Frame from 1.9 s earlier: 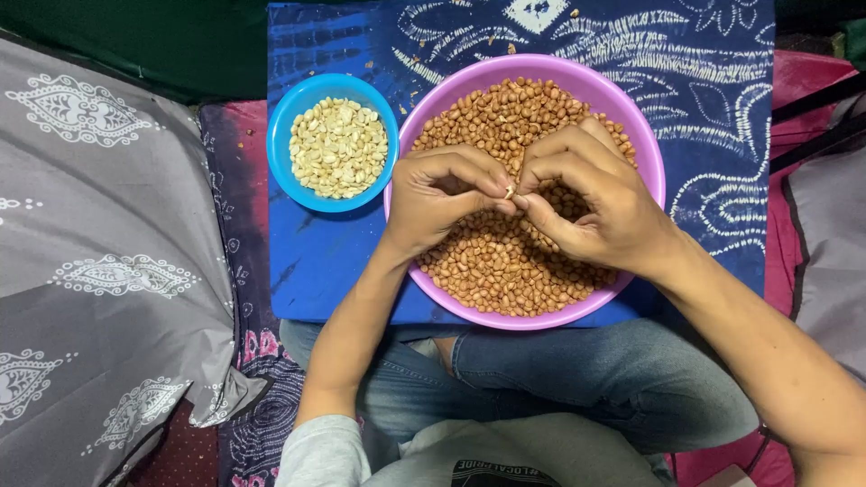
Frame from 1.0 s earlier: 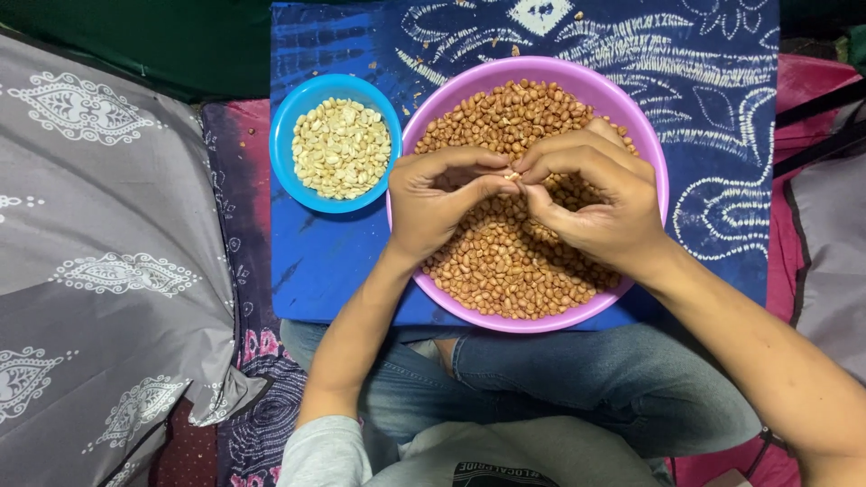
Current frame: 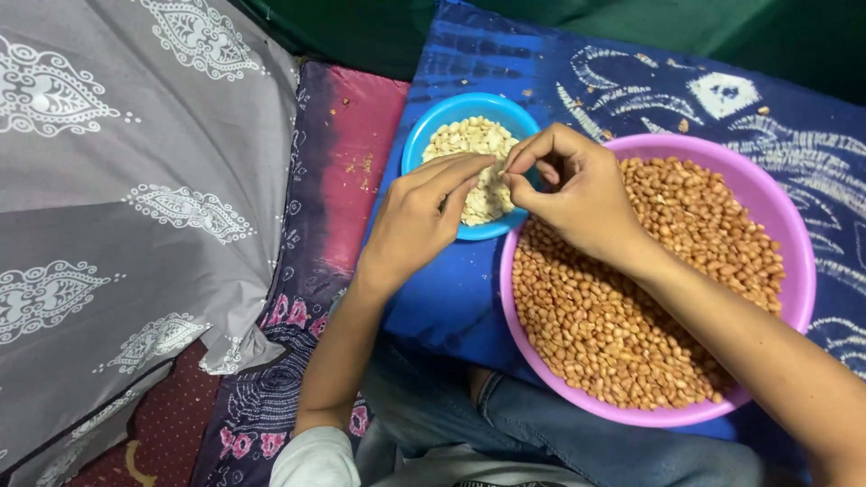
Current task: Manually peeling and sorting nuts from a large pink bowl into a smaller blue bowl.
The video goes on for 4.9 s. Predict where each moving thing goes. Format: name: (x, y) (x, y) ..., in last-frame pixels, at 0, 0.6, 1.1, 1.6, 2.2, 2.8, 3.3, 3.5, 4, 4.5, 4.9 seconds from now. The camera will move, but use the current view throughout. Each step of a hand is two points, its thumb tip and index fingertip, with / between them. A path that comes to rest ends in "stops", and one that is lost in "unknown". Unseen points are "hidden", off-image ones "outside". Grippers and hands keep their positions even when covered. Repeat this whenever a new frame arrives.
peanut: hidden hidden hidden (711, 243) (703, 240) (693, 243) (682, 237) (705, 254) (712, 255) (709, 248) (701, 254)
left hand: (471, 175)/(493, 157) (555, 212)/(569, 199) (694, 238)/(717, 231) (697, 243)/(705, 239) (698, 239)/(700, 232) (689, 253)/(683, 247) (673, 234)/(693, 231) (686, 259)/(698, 251) (675, 253)/(701, 242) (683, 249)/(697, 241) (674, 252)/(696, 242)
right hand: (505, 181)/(516, 173) (566, 212)/(576, 196) (684, 287)/(681, 272) (723, 250)/(721, 237) (713, 246)/(709, 238) (715, 251)/(702, 240) (735, 245)/(703, 202) (747, 262)/(729, 190) (742, 268)/(776, 186) (723, 256)/(777, 201) (710, 254)/(786, 208)

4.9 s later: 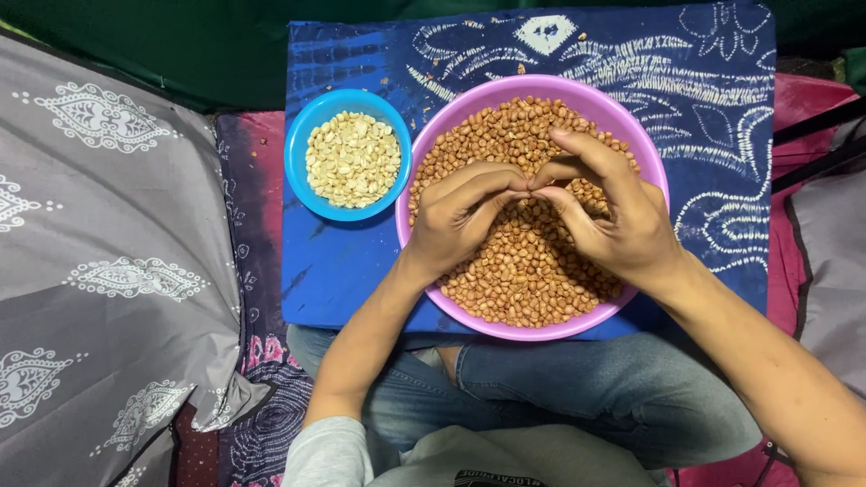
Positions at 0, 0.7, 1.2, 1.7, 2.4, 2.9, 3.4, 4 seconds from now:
right hand: (547, 191)/(562, 132) (547, 187)/(555, 143) (550, 191)/(557, 145) (551, 189)/(544, 158) (538, 183)/(553, 144) (533, 187)/(563, 151) (534, 191)/(548, 197) (535, 188)/(557, 173)

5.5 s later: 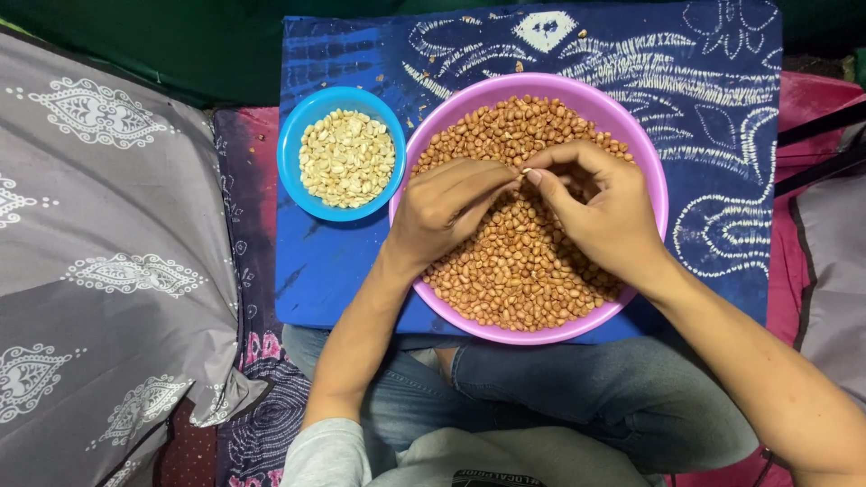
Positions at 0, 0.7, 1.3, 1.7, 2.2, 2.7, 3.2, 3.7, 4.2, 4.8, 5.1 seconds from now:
peanut: (524, 172) (500, 174) (468, 175) (354, 200) hidden hidden hidden hidden hidden hidden hidden
peanut: hidden hidden hidden hidden hidden (383, 220) (534, 178) (543, 181) stops
left hand: (507, 184)/(517, 175) (495, 176)/(500, 138) (466, 174)/(463, 153) (346, 201)/(344, 197) (265, 196)/(265, 185) (377, 226)/(357, 206) (529, 184)/(526, 148) (530, 177)/(536, 131) (527, 181)/(541, 173) (527, 180)/(533, 172) (526, 186)/(531, 173)
right hand: (538, 177)/(533, 166) (510, 184)/(502, 175) (484, 182)/(479, 172) (373, 200)/(363, 191) (336, 185)/(308, 167) (403, 221)/(391, 186) (547, 182)/(577, 112) (554, 172)/(573, 135) (558, 177)/(580, 111) (548, 174)/(592, 103) (558, 184)/(617, 96)

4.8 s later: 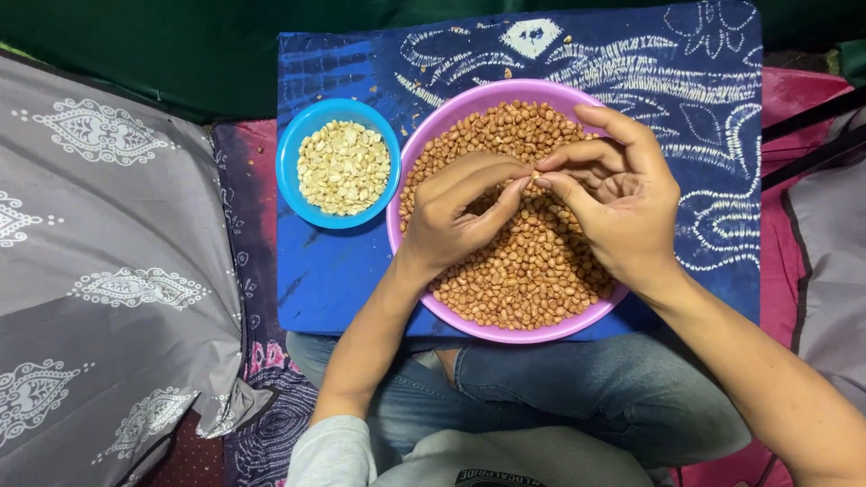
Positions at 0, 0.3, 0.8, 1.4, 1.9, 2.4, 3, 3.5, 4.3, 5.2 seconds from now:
right hand: (542, 174)/(582, 103) (553, 183)/(606, 95) (548, 189)/(594, 107) (542, 189)/(577, 111) (545, 192)/(583, 104) (551, 193)/(577, 109) (552, 187)/(570, 115) (551, 186)/(584, 123) (546, 187)/(578, 132) (541, 189)/(572, 138)

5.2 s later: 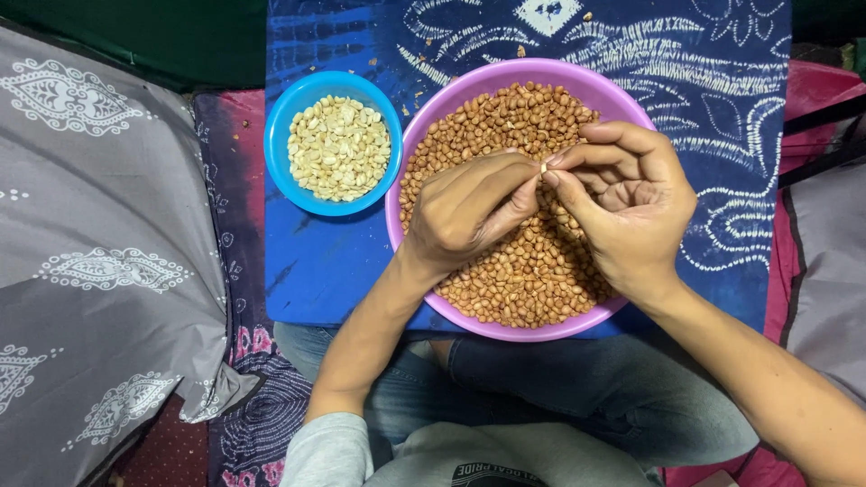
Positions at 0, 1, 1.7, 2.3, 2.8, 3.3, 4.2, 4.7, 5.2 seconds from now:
right hand: (555, 183)/(592, 128) (558, 181)/(594, 133) (565, 177)/(631, 114) (559, 182)/(620, 144) (567, 183)/(628, 128) (568, 177)/(611, 127) (559, 183)/(599, 147) (563, 174)/(580, 126) (565, 175)/(573, 131)

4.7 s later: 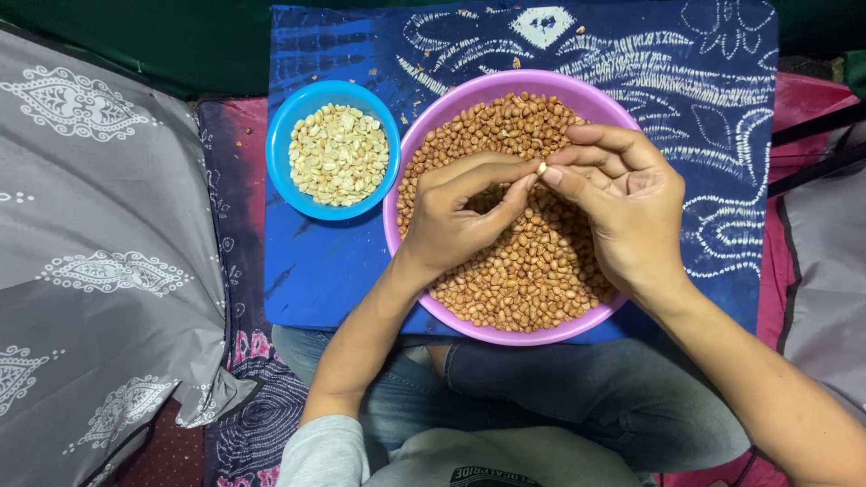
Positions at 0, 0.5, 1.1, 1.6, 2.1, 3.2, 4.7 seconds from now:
peanut: (543, 168) (542, 167) (546, 174) (548, 173) (543, 180) (550, 183) (544, 196)
left hand: (526, 188)/(533, 170) (530, 181)/(529, 167) (527, 183)/(533, 167) (531, 189)/(535, 174) (528, 189)/(538, 180) (529, 191)/(542, 183) (525, 209)/(530, 189)
right hand: (558, 178)/(574, 132) (560, 179)/(568, 137) (553, 187)/(555, 166) (560, 184)/(562, 161) (554, 185)/(558, 175) (558, 184)/(568, 173) (558, 198)/(588, 173)

